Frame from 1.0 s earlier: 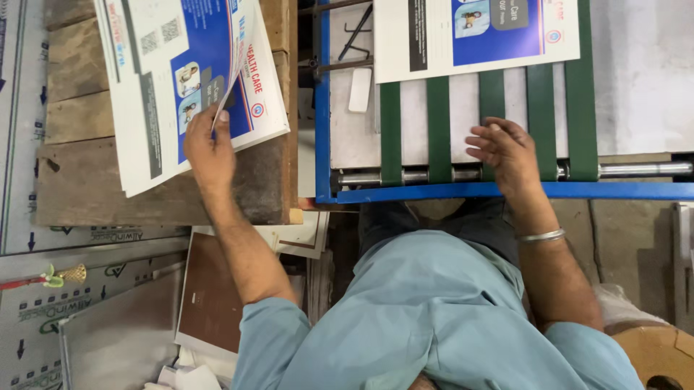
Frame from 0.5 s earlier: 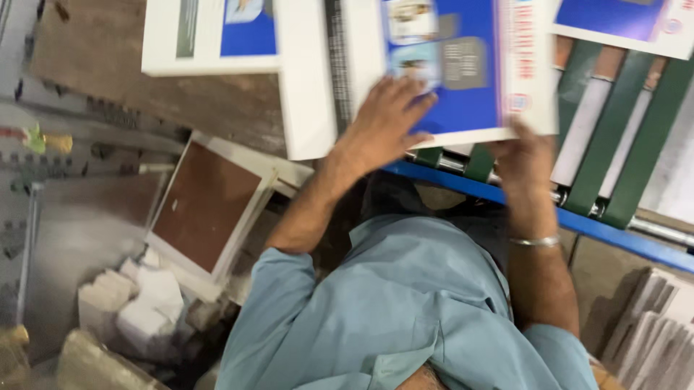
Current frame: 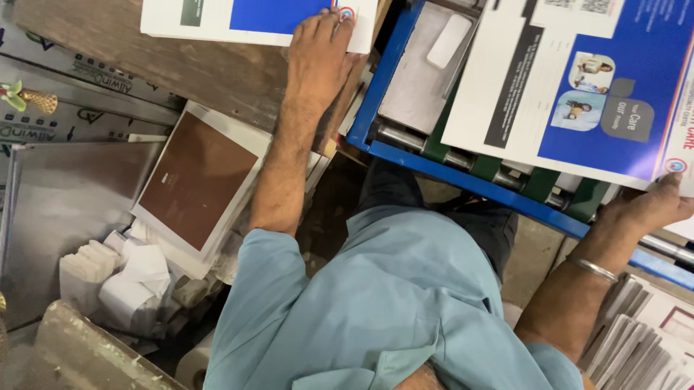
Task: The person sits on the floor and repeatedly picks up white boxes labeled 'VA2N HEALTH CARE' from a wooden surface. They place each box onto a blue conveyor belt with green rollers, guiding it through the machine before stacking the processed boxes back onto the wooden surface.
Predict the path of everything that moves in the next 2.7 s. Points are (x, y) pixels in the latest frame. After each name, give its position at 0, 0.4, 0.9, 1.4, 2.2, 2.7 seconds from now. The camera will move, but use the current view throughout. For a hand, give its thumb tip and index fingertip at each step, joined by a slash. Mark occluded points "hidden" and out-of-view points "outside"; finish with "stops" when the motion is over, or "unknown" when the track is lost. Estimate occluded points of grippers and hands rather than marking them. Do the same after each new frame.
white and blue printed health care sheet: (580, 87) (587, 99) (588, 95) (611, 72) (621, 36) (621, 36)
white and blue printed health care sheet: (255, 19) (255, 19) (255, 19) (255, 19) (243, 8) (458, 77)
left hand: (358, 53)/(351, 18) (351, 42)/(350, 20) (362, 57)/(351, 27) (355, 52)/(348, 18) (319, 11)/outside (427, 113)/(423, 60)
right hand: (679, 170)/(681, 156) (641, 198)/(656, 189) (618, 196)/(630, 184) (630, 175)/(620, 167) (573, 152)/(565, 141) (561, 122)/(577, 95)

